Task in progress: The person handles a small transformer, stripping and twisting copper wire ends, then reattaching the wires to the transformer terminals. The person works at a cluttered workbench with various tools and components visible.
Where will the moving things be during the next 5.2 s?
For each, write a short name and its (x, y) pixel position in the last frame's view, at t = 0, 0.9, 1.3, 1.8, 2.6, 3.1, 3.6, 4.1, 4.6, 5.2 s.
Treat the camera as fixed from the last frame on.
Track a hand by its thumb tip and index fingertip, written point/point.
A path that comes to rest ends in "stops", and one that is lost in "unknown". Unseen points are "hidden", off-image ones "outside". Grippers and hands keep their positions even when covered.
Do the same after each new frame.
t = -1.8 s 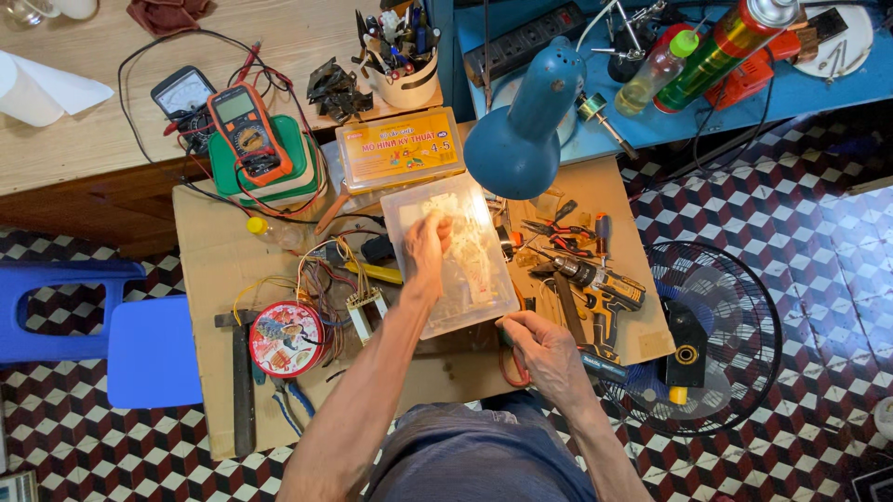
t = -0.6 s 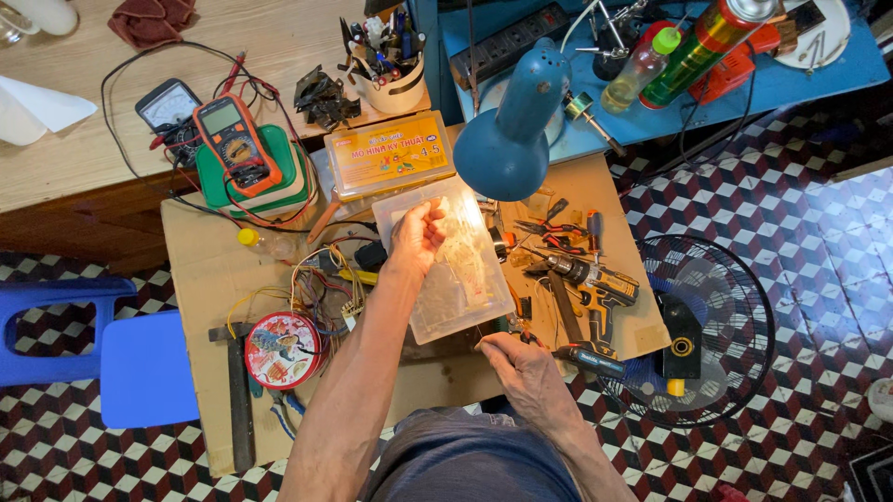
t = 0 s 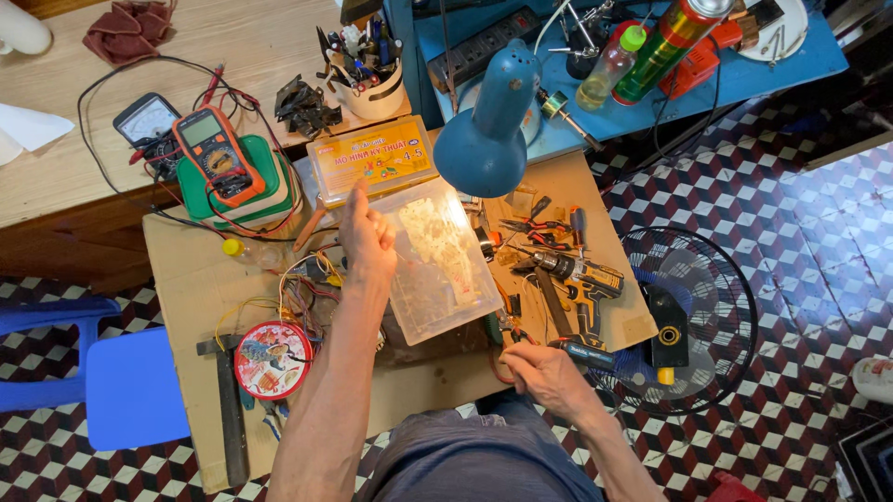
thin copper wire: hidden (435, 295) (427, 309) (411, 310) (460, 297) (424, 312) (427, 318) (417, 321) (406, 322) (436, 316)
left hand: (358, 190)/(366, 180) (381, 252)/(392, 242) (340, 288)/(314, 265) (361, 281)/(377, 265) (440, 308)/(454, 315) (391, 273)/(415, 261) (396, 293)/(412, 279) (386, 294)/(407, 285) (372, 288)/(398, 283) (402, 309)/(428, 314)
right hand: (510, 359)/(509, 373) (454, 326)/(452, 331) (451, 317)/(442, 329) (435, 324)/(429, 338) (467, 278)/(472, 289) (442, 332)/(437, 336) (448, 330)/(466, 351) (450, 329)/(456, 349) (435, 332)/(443, 351) (437, 309)/(447, 329)

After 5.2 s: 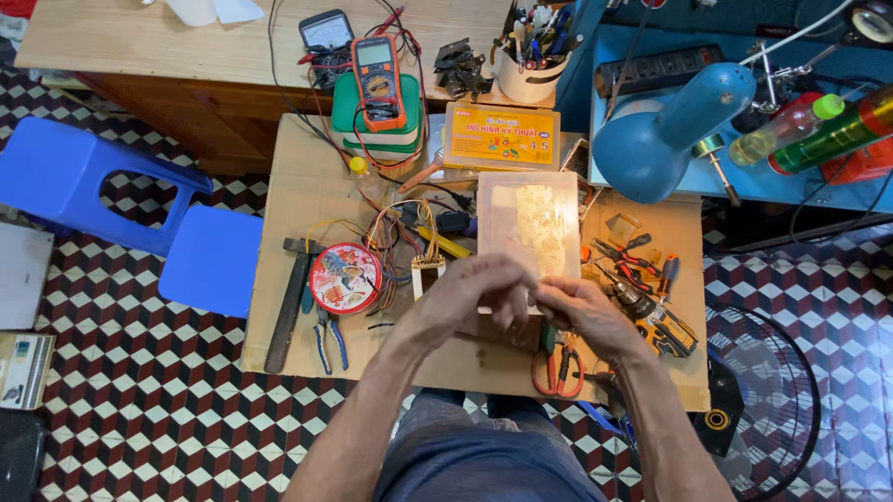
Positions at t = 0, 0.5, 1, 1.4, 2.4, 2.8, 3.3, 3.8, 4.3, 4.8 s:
thin copper wire: (530, 290) (525, 285) (525, 274) (536, 249) (545, 254) (544, 254) (532, 240) (527, 241) (530, 259) (539, 247)
left hand: (509, 270)/(527, 285) (514, 285)/(521, 301) (508, 258)/(524, 271) (515, 240)/(527, 255) (531, 235)/(547, 262) (539, 233)/(540, 281) (519, 196)/(533, 199) (512, 180)/(520, 183) (520, 236)/(535, 250) (530, 226)/(545, 253)
right hand: (530, 285)/(530, 308) (538, 274)/(540, 301) (539, 265)/(538, 289) (545, 245)/(548, 271) (561, 243)/(557, 260) (558, 237)/(550, 249) (547, 267)/(535, 282) (567, 306)/(553, 319) (546, 261)/(539, 275) (557, 235)/(554, 251)

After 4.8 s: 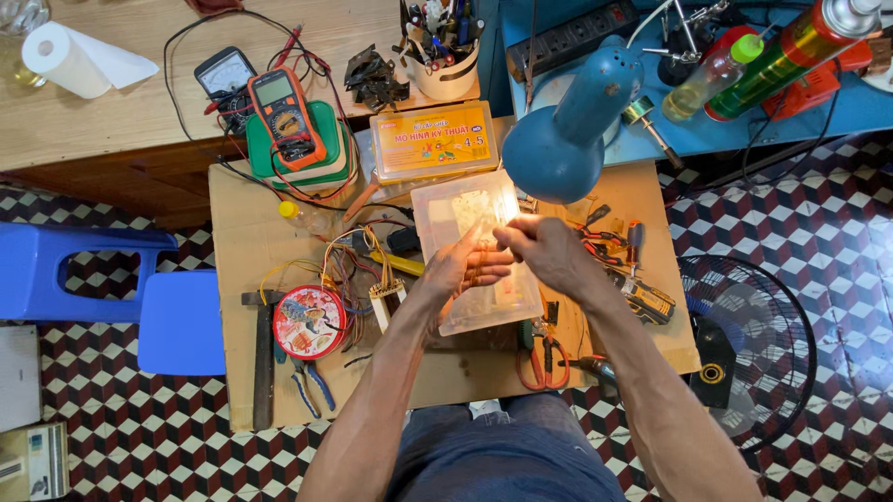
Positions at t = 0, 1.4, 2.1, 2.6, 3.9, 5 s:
thin copper wire: (490, 248) (484, 250) (486, 252) (477, 252) (495, 252) (497, 231)
left hand: (475, 229)/(500, 249) (461, 223)/(478, 219) (467, 224)/(472, 252) (461, 224)/(465, 254) (480, 218)/(494, 247) (489, 252)/(495, 248)
right hand: (502, 234)/(505, 249) (493, 266)/(490, 277) (502, 260)/(491, 268) (492, 263)/(488, 276) (507, 257)/(504, 264) (528, 238)/(521, 234)

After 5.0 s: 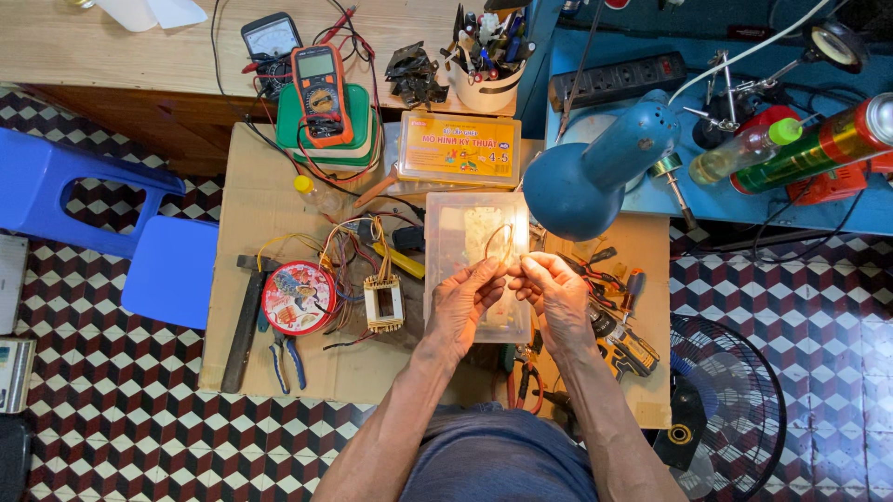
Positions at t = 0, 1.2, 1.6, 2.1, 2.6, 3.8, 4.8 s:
thin copper wire: (501, 248) (515, 261) (520, 269) (513, 259) (516, 270) (523, 274) (523, 286)
left hand: (488, 267)/(495, 264) (503, 275)/(510, 278) (510, 281)/(514, 282) (494, 274)/(503, 277) (501, 282)/(502, 283) (504, 292)/(514, 290) (495, 299)/(507, 301)
right hand: (529, 262)/(524, 256) (530, 268)/(523, 256) (521, 267)/(523, 263) (536, 269)/(518, 272) (514, 274)/(511, 276) (545, 283)/(531, 276) (561, 279)/(524, 286)

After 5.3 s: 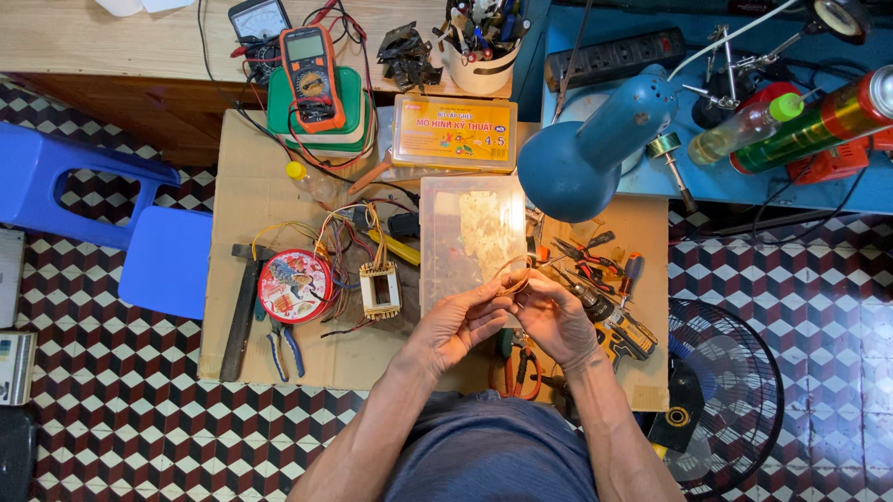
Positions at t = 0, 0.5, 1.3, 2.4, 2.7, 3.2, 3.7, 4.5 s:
thin copper wire: (513, 275) (514, 274) (518, 274) (523, 300) (513, 317) (449, 138) (457, 109) (457, 109)
left hand: (488, 284)/(501, 286) (498, 282)/(503, 290) (492, 284)/(503, 285) (525, 290)/(527, 280) (507, 299)/(511, 308) (449, 140)/(440, 141) (367, 168)/(369, 161) (393, 278)/(340, 257)
right hand: (537, 282)/(518, 277) (514, 276)/(516, 272) (540, 283)/(525, 267) (526, 306)/(528, 313) (520, 313)/(521, 320) (515, 281)/(523, 269) (518, 292)/(513, 288) (433, 329)/(427, 287)

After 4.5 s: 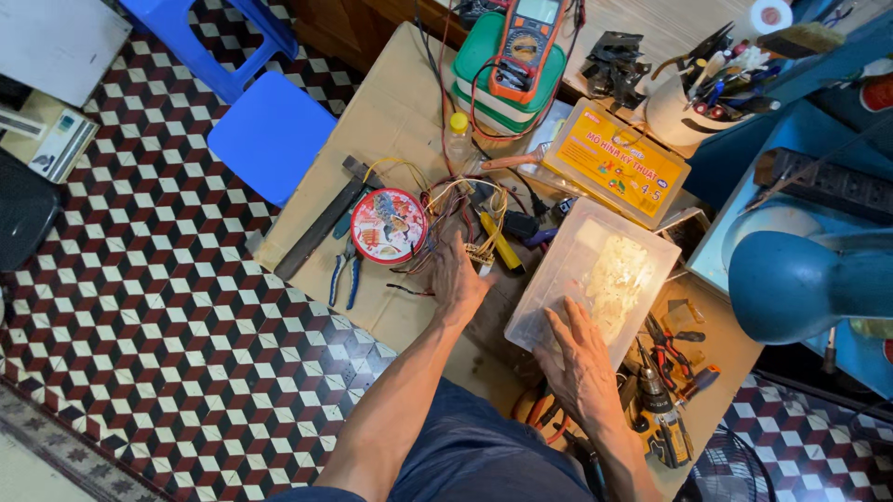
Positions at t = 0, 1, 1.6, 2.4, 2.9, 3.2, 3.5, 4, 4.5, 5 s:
small copper-wound transformer with yellow leads: (474, 259) (610, 306) (594, 292) (614, 297) (622, 303) (623, 305) (621, 304) (621, 303) (621, 304) (622, 297)
left hand: (496, 274)/(456, 230) (630, 312)/(622, 272) (626, 300)/(603, 245) (648, 264)/(640, 257) (604, 350)/(605, 313) (599, 341)/(597, 315) (593, 341)/(590, 314) (588, 338)/(590, 314) (589, 326)/(592, 304) (628, 297)/(619, 303)
right hand: (538, 354)/(552, 311) (640, 340)/(641, 314) (621, 316)/(623, 297) (640, 331)/(623, 323) (619, 356)/(635, 334) (629, 356)/(660, 343) (603, 345)/(617, 335) (609, 344)/(617, 337) (646, 342)/(648, 336) (658, 319)/(638, 305)

